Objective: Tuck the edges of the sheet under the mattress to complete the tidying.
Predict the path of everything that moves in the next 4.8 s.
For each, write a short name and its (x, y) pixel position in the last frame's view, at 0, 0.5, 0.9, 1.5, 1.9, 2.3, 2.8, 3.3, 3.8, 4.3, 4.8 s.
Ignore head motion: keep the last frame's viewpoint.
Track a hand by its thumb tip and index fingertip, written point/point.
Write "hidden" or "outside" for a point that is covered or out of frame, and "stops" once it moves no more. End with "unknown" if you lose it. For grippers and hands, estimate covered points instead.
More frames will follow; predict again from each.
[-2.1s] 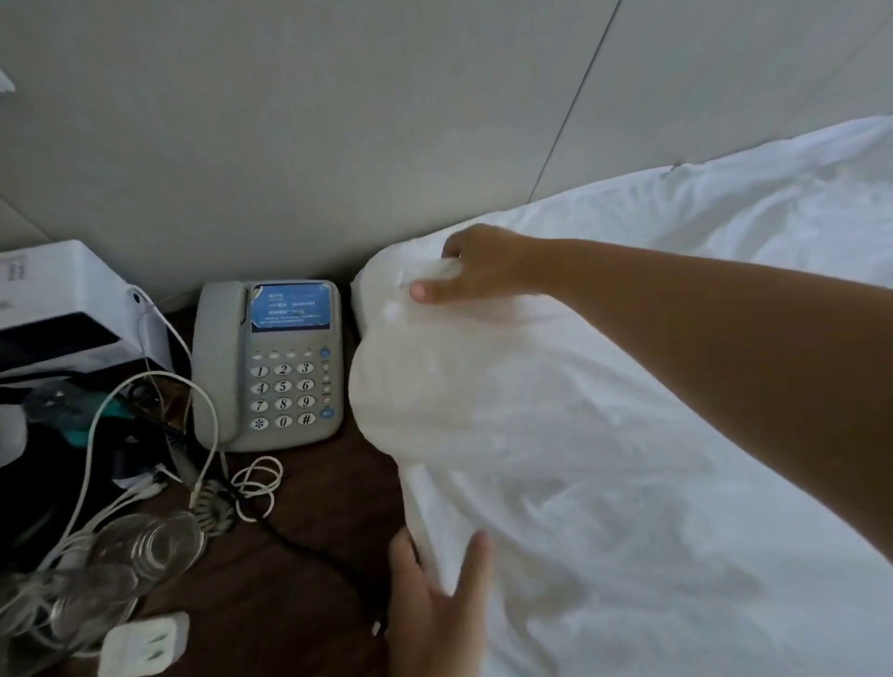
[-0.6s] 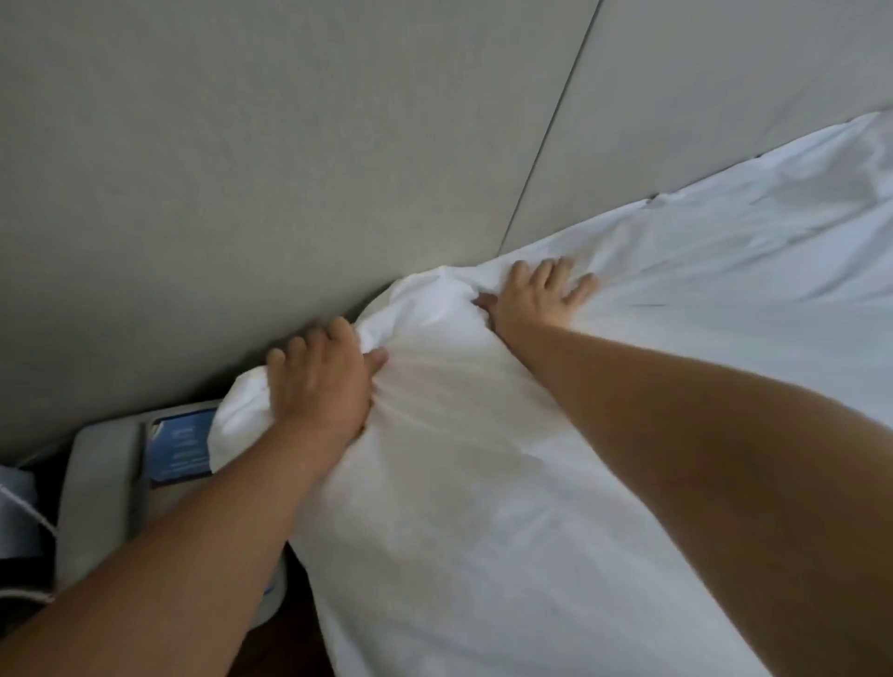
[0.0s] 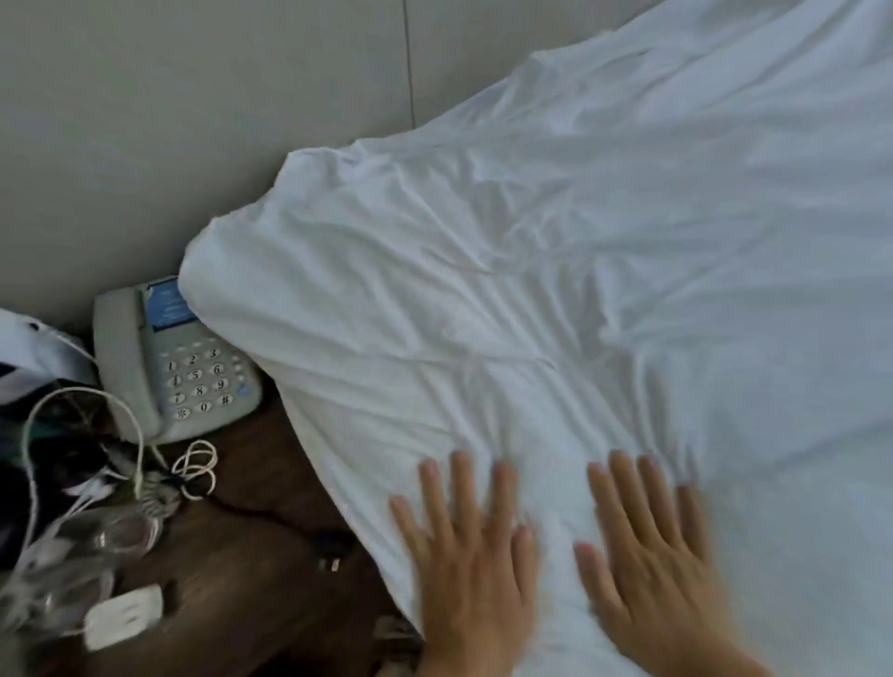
white bed sheet: (628, 293) outside outside outside outside outside outside outside hidden hidden hidden
left hand: (518, 524)/(483, 460) outside outside outside outside outside outside outside unknown
right hand: (589, 540)/(605, 471) outside outside outside outside outside unknown

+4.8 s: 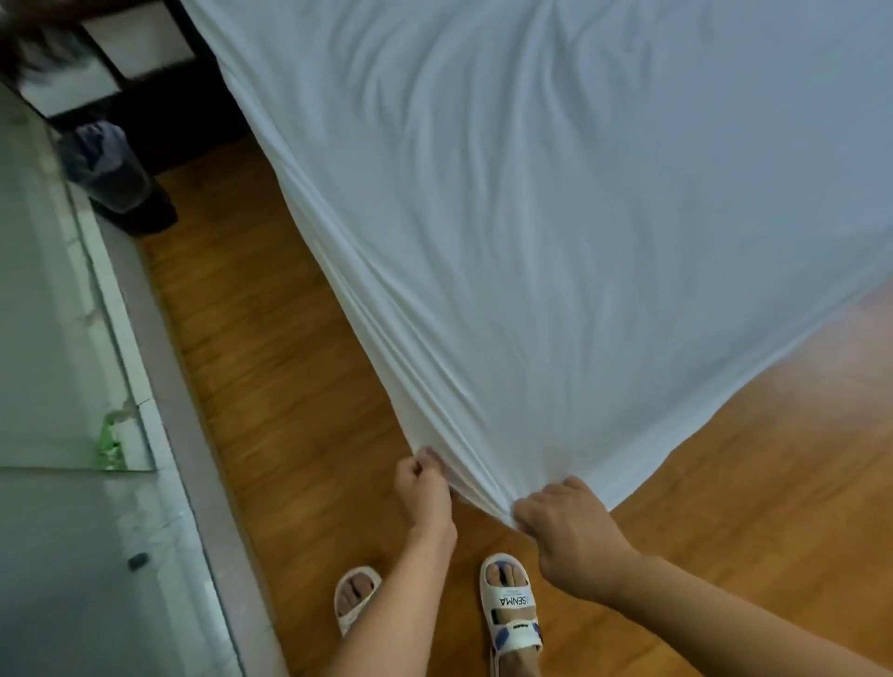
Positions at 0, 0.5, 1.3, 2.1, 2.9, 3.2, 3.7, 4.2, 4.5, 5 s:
white bed sheet: (544, 188) (529, 246) (549, 253) (537, 201) (542, 19) stops
left hand: (430, 444)/(439, 451) (417, 485)/(421, 493) (419, 468)/(447, 459) (427, 461)/(422, 461) (524, 377)/(516, 364) (518, 194)/(506, 227) unknown
right hand: (555, 556)/(542, 546) (541, 567)/(521, 538) (626, 430)/(614, 423) (624, 435)/(616, 433) (583, 337)/(592, 311) (691, 228)/(693, 249) unknown

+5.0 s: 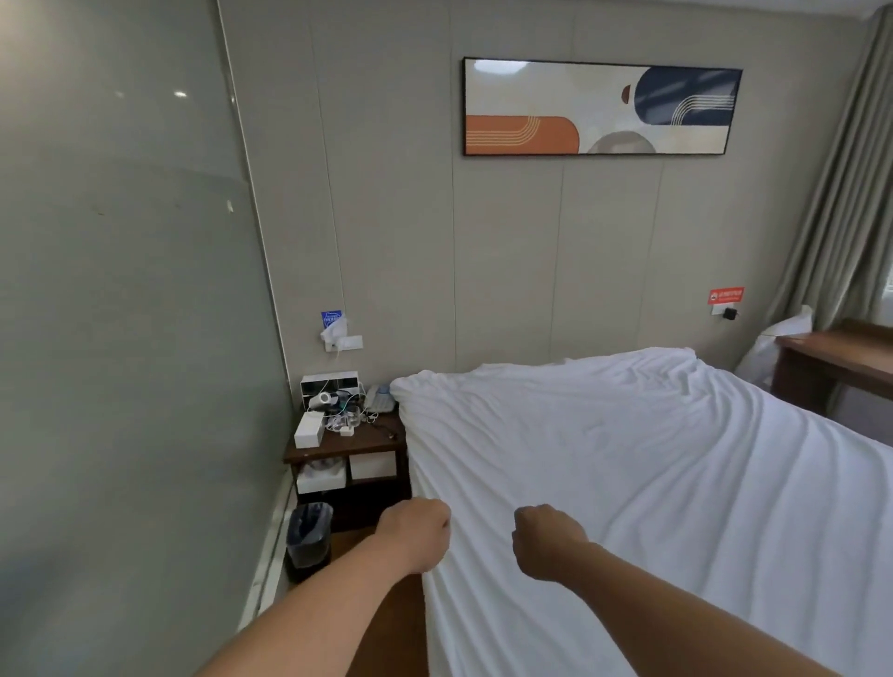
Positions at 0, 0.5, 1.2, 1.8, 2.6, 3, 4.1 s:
white bed sheet: (649, 482) (649, 482) (649, 482) (649, 482) (649, 482) (611, 422) (553, 449)
left hand: (443, 521)/(434, 541) (382, 457)/(373, 474) (407, 372)/(404, 378) (436, 355)/(435, 359) (487, 364)/(486, 362) (498, 375)/(497, 379) (462, 373)/(459, 380)
right hand: (522, 531)/(532, 541) (439, 468)/(446, 476) (430, 385)/(435, 389) (447, 360)/(453, 362) (495, 363)/(498, 366) (505, 366)/(509, 376) (497, 371)/(504, 372)

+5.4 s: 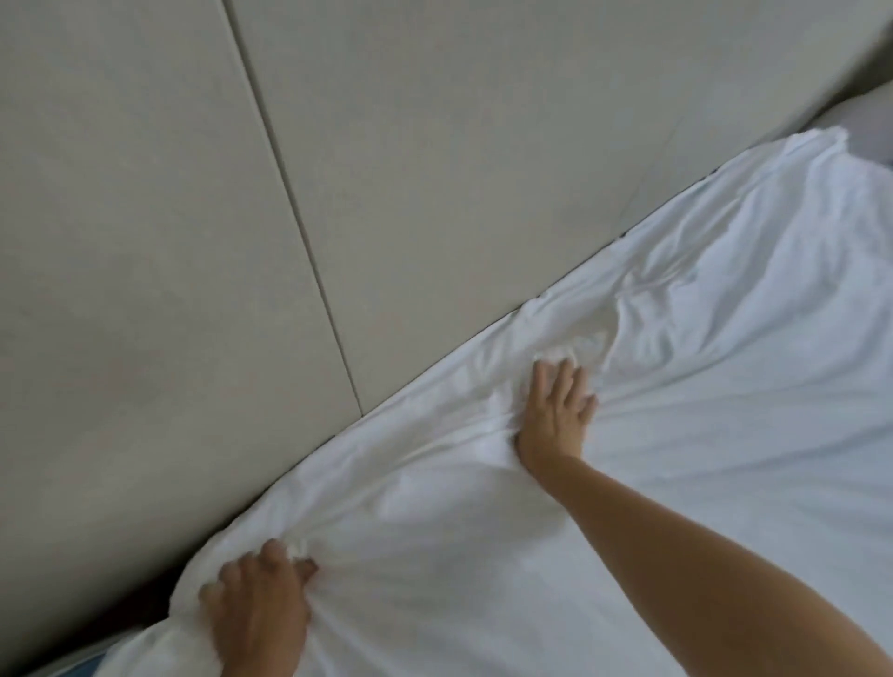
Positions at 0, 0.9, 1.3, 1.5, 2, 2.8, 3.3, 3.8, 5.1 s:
white bed sheet: (684, 433) outside outside outside outside outside outside outside outside

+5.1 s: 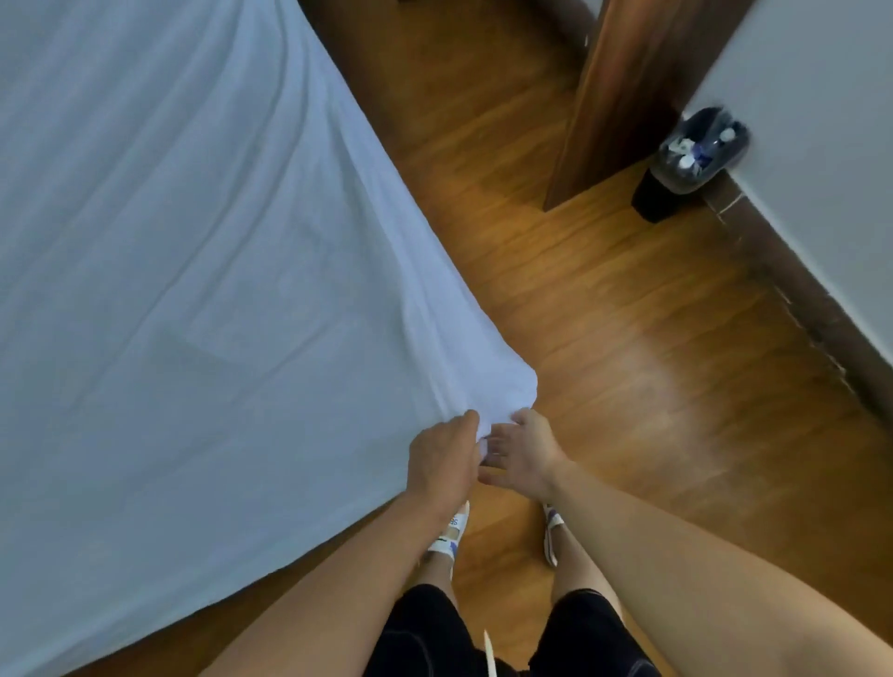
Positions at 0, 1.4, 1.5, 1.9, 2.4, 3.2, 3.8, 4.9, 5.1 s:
white bed sheet: (195, 307) (233, 375) (230, 375) (221, 370) (251, 371) (253, 357) (245, 335) (52, 177) (52, 177)
left hand: (484, 438)/(474, 436) (520, 450)/(523, 426) (524, 465)/(524, 444) (478, 411)/(432, 389) (500, 399)/(481, 383) (534, 440)/(513, 419) (510, 424)/(493, 391) (355, 2)/(354, 23) outside
right hand: (499, 417)/(474, 436) (483, 409)/(470, 409) (481, 395)/(469, 401) (417, 343)/(447, 348) (446, 345)/(445, 352) (495, 342)/(508, 373) (470, 330)/(490, 343) outside outside

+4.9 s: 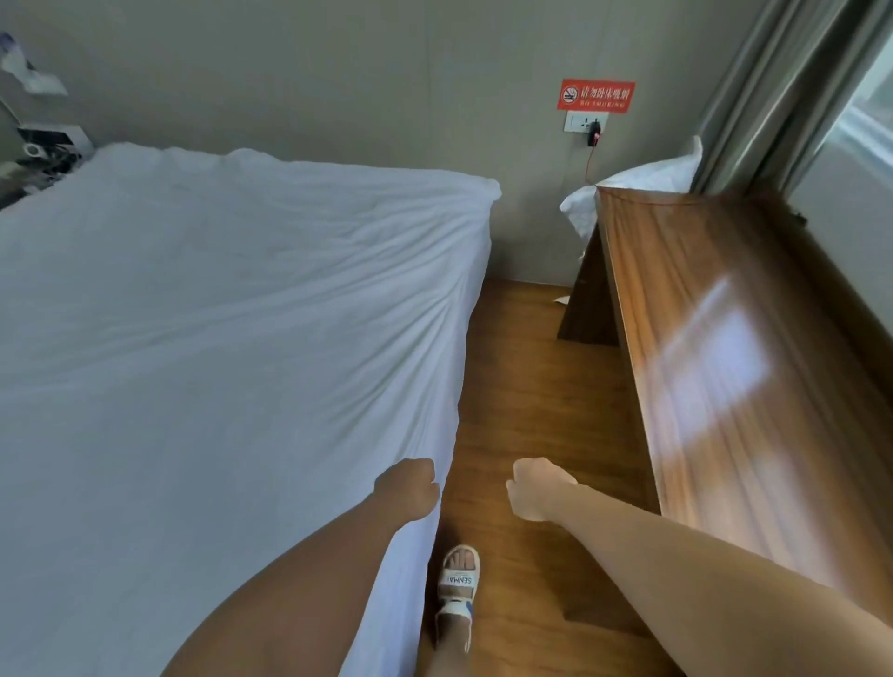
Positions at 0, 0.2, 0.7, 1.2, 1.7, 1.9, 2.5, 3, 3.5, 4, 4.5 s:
white bed sheet: (216, 356) (216, 356) (237, 404) (277, 439) (258, 455) (250, 429) (232, 360) (232, 360) (232, 360) (366, 176) (380, 160)
left hand: (433, 480)/(428, 483) (430, 403)/(429, 408) (413, 436)/(408, 431) (451, 426)/(445, 427) (418, 499)/(395, 483) (411, 473)/(395, 475) (431, 283)/(423, 287) (460, 210)/(455, 214) (452, 176)/(448, 177) (453, 182)/(451, 178) (460, 175)/(452, 182)
right hand: (517, 482)/(521, 487) (511, 386)/(514, 398) (434, 373)/(417, 365) (448, 390)/(450, 381) (418, 425)/(401, 420) (410, 417)/(401, 419) (457, 261)/(456, 261) (491, 197)/(485, 195) (486, 174)/(486, 176) (475, 191)/(481, 194) (481, 174)/(477, 182)

